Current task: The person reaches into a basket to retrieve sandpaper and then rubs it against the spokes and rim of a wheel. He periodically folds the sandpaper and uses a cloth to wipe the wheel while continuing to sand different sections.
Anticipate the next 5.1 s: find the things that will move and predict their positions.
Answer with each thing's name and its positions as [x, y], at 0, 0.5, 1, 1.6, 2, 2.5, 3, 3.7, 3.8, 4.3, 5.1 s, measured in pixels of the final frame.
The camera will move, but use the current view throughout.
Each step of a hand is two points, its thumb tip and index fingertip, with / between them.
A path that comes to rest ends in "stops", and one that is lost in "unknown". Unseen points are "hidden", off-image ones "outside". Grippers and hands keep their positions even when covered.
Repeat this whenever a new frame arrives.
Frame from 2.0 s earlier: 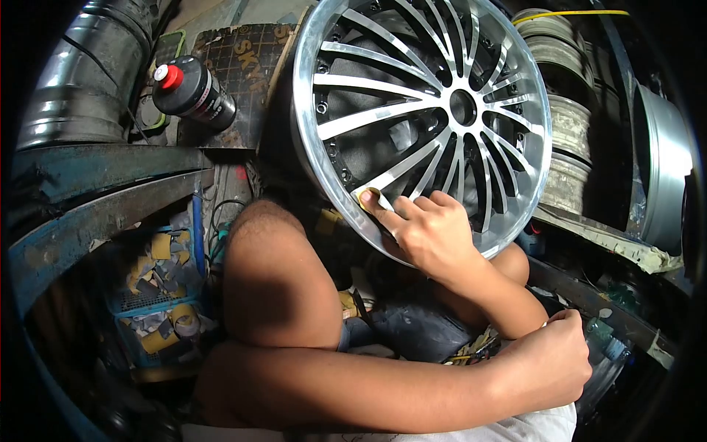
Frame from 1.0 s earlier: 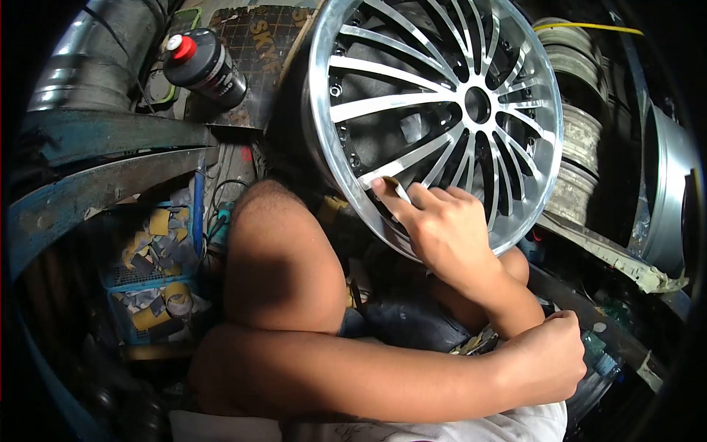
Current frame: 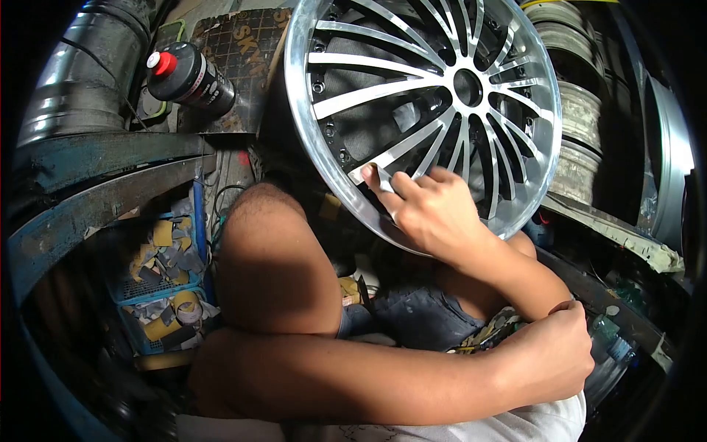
yellow and gray sandpaper piece: [383, 178] [404, 180] [400, 186] [385, 185] [391, 184] [419, 161] [396, 181] [380, 177] [380, 178] [383, 179] [374, 179]
left hand: [547, 368]/[540, 360] [552, 368]/[541, 362] [550, 358]/[537, 354] [551, 359]/[540, 355] [550, 363]/[538, 362] [547, 353]/[535, 351] [553, 355]/[543, 352] [555, 364]/[546, 361] stops
right hand: [400, 209]/[381, 184] [416, 201]/[387, 169] [415, 206]/[392, 178] [398, 209]/[376, 179] [408, 214]/[383, 185] [410, 178]/[404, 154] [402, 204]/[409, 182] [394, 205]/[370, 181] [396, 208]/[371, 180] [398, 204]/[370, 176] [391, 207]/[366, 179]

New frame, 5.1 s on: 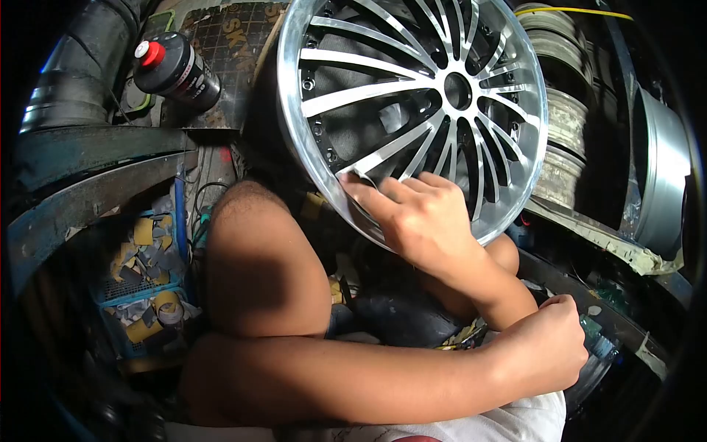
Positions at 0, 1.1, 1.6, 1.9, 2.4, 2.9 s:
yellow and gray sandpaper piece: [362, 180] [367, 184] [374, 182] [390, 162] [393, 159] [447, 164]
left hand: [542, 360]/[535, 356] [533, 349]/[524, 345] [527, 348]/[519, 341] [525, 344]/[517, 336] [539, 349]/[534, 337] [525, 343]/[522, 330]
right hand: [379, 209]/[355, 181] [380, 209]/[361, 187] [391, 207]/[369, 174] [396, 194]/[374, 164] [403, 189]/[383, 171] [433, 175]/[433, 166]

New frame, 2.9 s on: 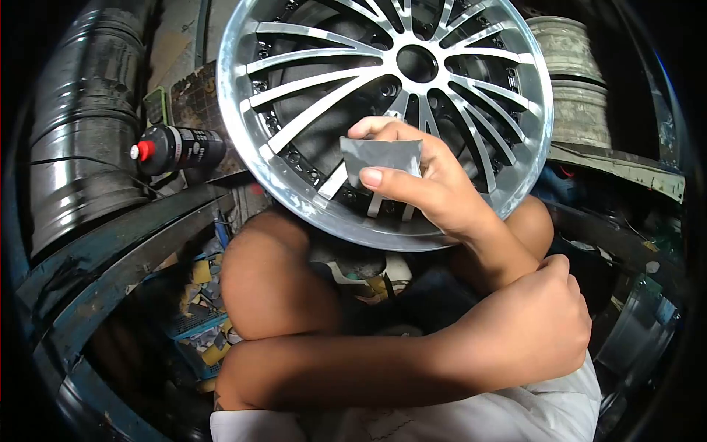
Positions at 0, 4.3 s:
yellow and gray sandpaper piece: [381, 158] [367, 161]
right hand: [365, 175]/[369, 165] [360, 194]/[362, 169]

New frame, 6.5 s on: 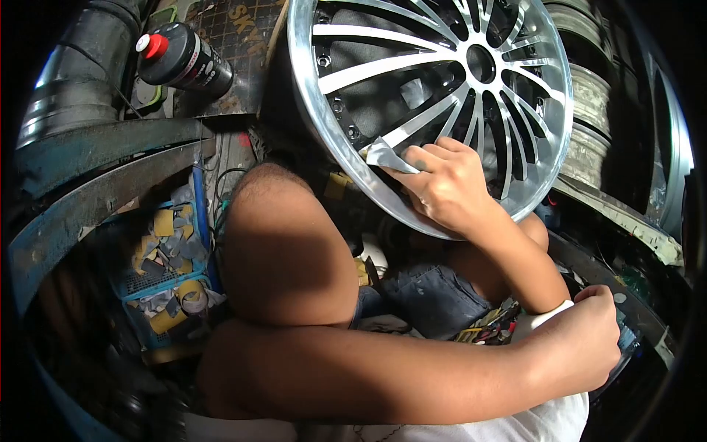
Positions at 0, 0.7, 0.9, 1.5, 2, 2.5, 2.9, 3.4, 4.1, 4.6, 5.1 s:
yellow and gray sandpaper piece: [387, 156] [395, 159] [399, 154] [452, 139] [476, 150] [405, 148] [399, 136] [408, 129] [394, 141] [390, 148] [380, 148]
right hand: [409, 188]/[391, 170] [411, 187]/[380, 162] [416, 185]/[386, 156] [439, 171]/[439, 155] [475, 153]/[459, 165] [414, 179]/[388, 149] [407, 166]/[394, 143] [410, 165]/[406, 143] [419, 176]/[390, 148] [410, 174]/[381, 152] [409, 171]/[375, 154]

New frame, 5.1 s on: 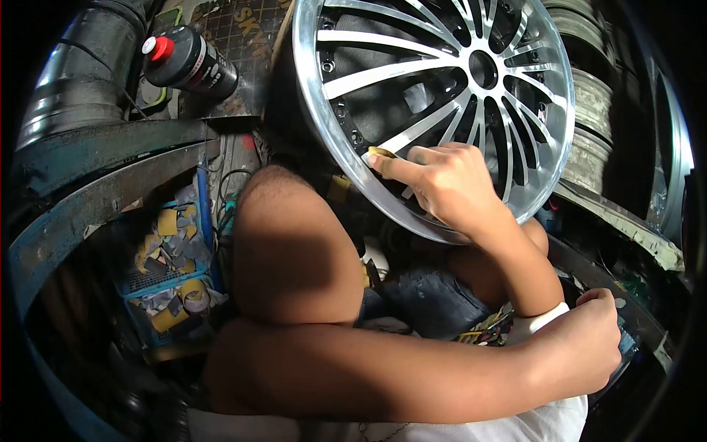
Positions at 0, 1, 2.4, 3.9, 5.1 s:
yellow and gray sandpaper piece: [382, 154] [403, 140] [416, 169] [481, 150] [386, 163]
left hand: [569, 357]/[563, 350] [569, 349]/[561, 344] [564, 342]/[560, 335] [574, 337]/[567, 331] [545, 339]/[537, 331]
right hand: [411, 176]/[377, 159] [427, 176]/[396, 152] [440, 180]/[426, 156] [466, 151]/[442, 154] [410, 187]/[382, 159]

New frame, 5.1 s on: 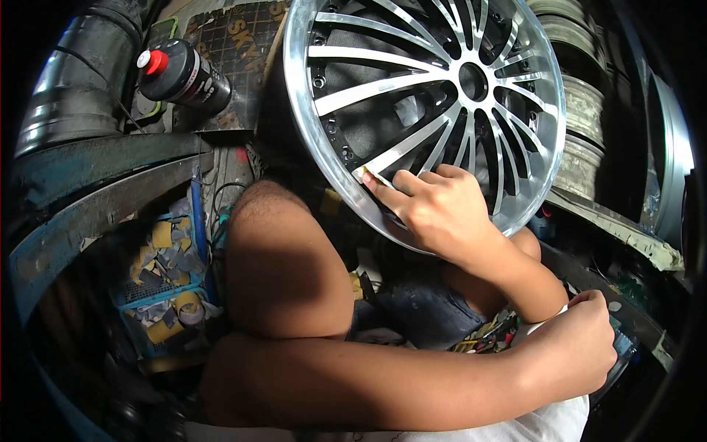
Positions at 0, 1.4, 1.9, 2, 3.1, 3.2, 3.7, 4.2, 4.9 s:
yellow and gray sandpaper piece: [377, 179] [381, 177] [383, 177] [390, 179] [515, 189] [525, 195] [488, 166] [386, 174] [389, 175]
left hand: [537, 348]/[529, 340] [511, 295]/[503, 286] [535, 364]/[531, 356] [529, 365]/[525, 355] [515, 195]/[505, 164] [523, 192]/[513, 173] [454, 81]/[449, 49] [353, 32]/outside [329, 8]/outside
right hand: [401, 202]/[373, 174] [405, 207]/[380, 178] [405, 205]/[375, 175] [411, 207]/[379, 174] [524, 188]/[504, 176] [538, 198]/[507, 180] [472, 191]/[474, 179] [406, 205]/[385, 179] [407, 211]/[389, 187]

